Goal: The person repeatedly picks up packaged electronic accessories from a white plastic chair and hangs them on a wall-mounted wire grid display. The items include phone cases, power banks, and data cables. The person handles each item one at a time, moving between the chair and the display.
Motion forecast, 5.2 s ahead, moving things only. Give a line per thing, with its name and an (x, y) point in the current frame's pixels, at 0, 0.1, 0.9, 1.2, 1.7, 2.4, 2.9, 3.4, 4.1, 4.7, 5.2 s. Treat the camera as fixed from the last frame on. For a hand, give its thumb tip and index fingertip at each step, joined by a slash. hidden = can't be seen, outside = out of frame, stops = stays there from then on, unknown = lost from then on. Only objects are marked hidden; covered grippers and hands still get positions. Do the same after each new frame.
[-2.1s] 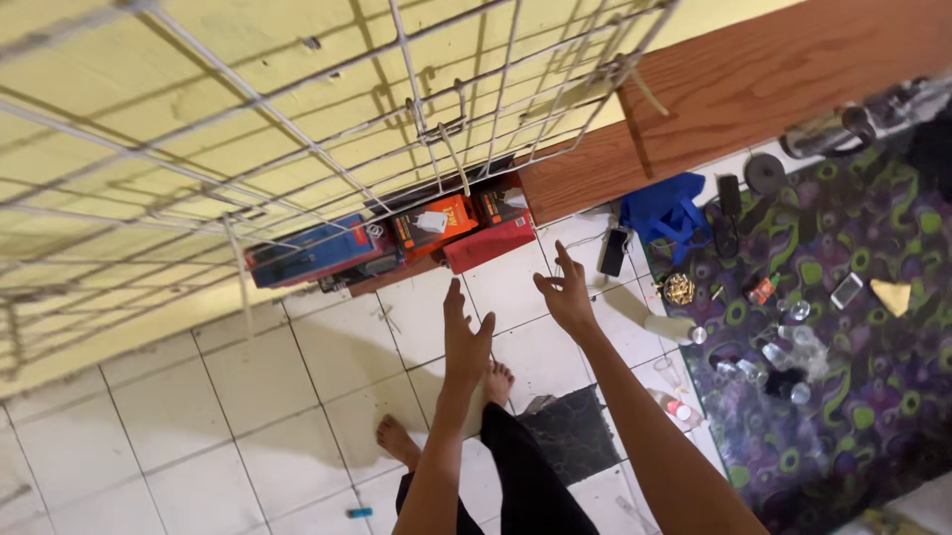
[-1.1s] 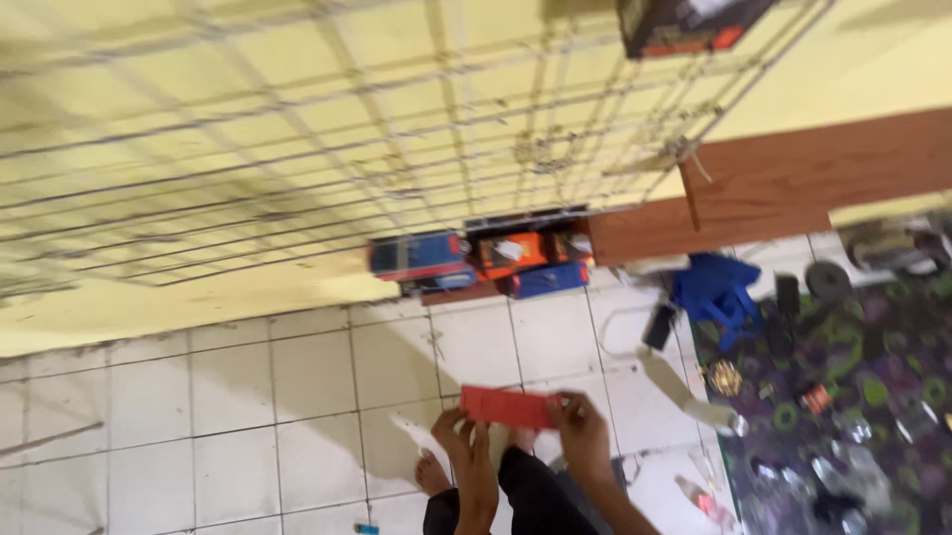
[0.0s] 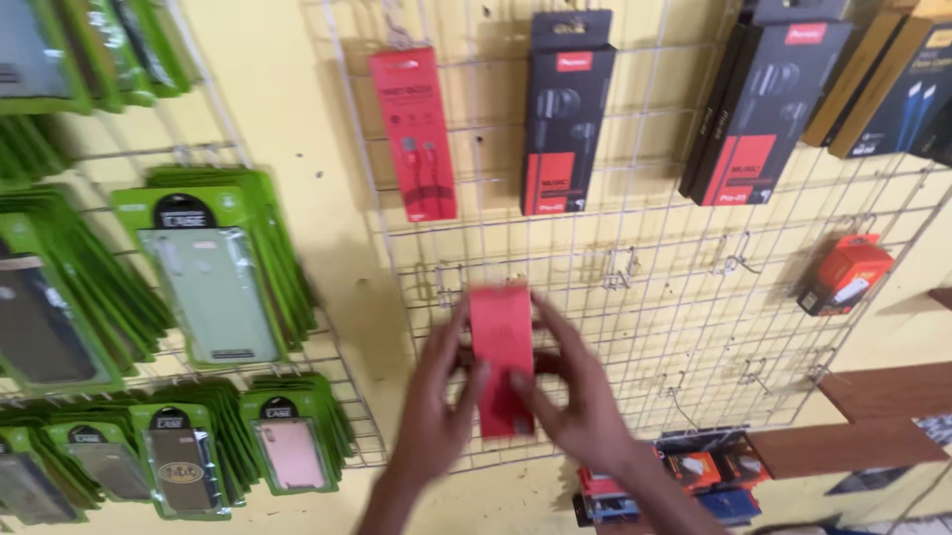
red cable box: (503, 361) (461, 259) (416, 178) (390, 243) (390, 243) (390, 243) (390, 243) (390, 243) (390, 243) hidden hidden
blue cable box with red label: (727, 505) (727, 505) (727, 505) (727, 505) (727, 505) (727, 505) (791, 516) (872, 531) outside outside outside
left hand: (484, 364)/(462, 300) (436, 259)/(404, 178) (386, 187)/(345, 108) (443, 387)/(407, 342) outside outside/(709, 514) outside outside/(808, 496) outside outside outside
right hand: (517, 378)/(537, 298) (476, 283)/(504, 174) (412, 196)/(423, 114) (536, 379)/(536, 326) outside outside/(764, 523) outside/(813, 519) outside/(852, 500) outside outside outside

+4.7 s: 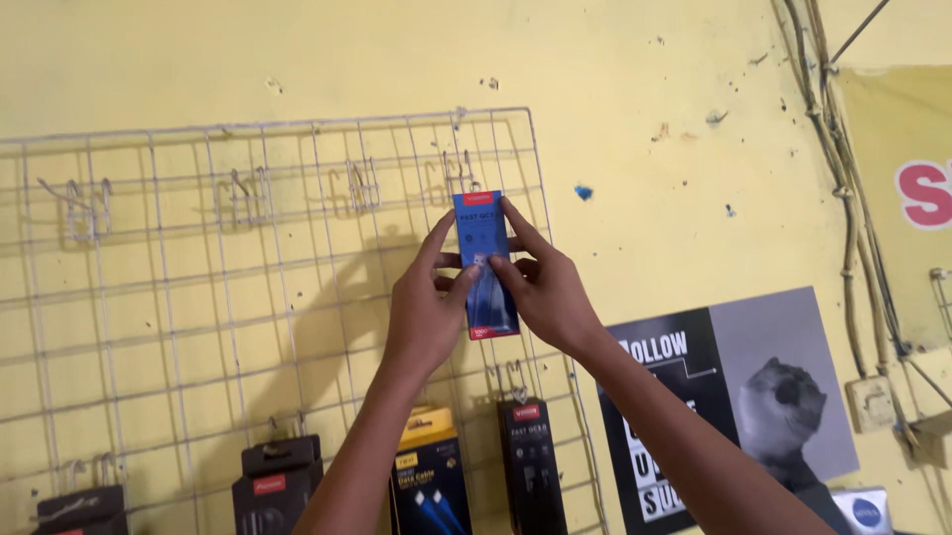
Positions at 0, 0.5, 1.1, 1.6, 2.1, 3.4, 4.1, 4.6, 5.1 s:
blue cable box with red label: (485, 265) (474, 229) (469, 217) (469, 217) (469, 217) (469, 217) (469, 217) hidden hidden
black Fast QC3.0 cable box: outside outside outside outside outside outside (573, 281) (528, 177) (533, 168)
left hand: (477, 271)/(451, 208) (463, 232)/(436, 179) (461, 259)/(433, 200) outside outside outside (570, 294)/(525, 199) (513, 173)/(487, 116) (512, 168)/(485, 108)
right hand: (495, 262)/(505, 195) (482, 222)/(486, 161) (486, 241)/(492, 177) outside outside outside (600, 243)/(598, 177) (543, 135)/(547, 104) (544, 127)/(547, 95)

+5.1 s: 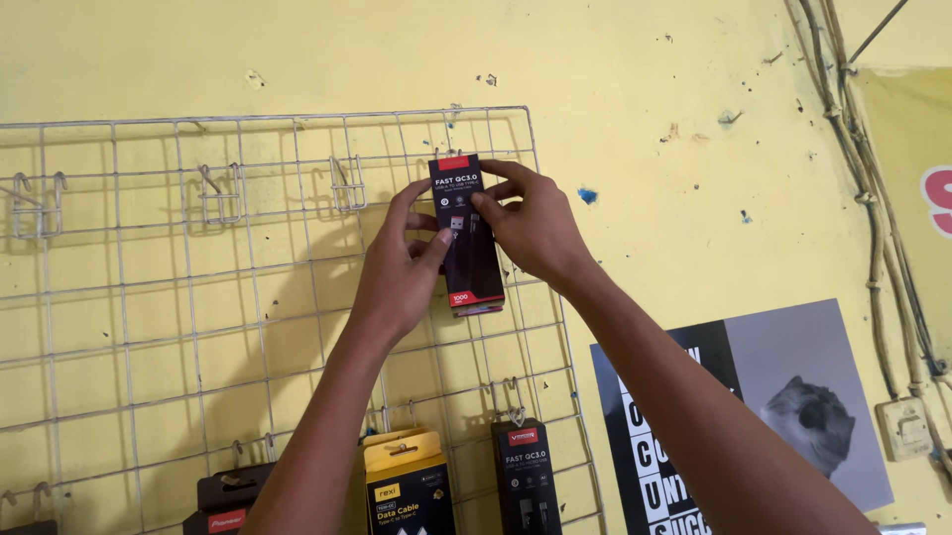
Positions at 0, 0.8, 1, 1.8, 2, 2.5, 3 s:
left hand: (446, 235)/(427, 181) (466, 353)/(408, 284) outside/(469, 476) outside outside outside outside
right hand: (476, 198)/(484, 166) (524, 285)/(541, 241) (582, 509)/(567, 452) outside outside outside outside

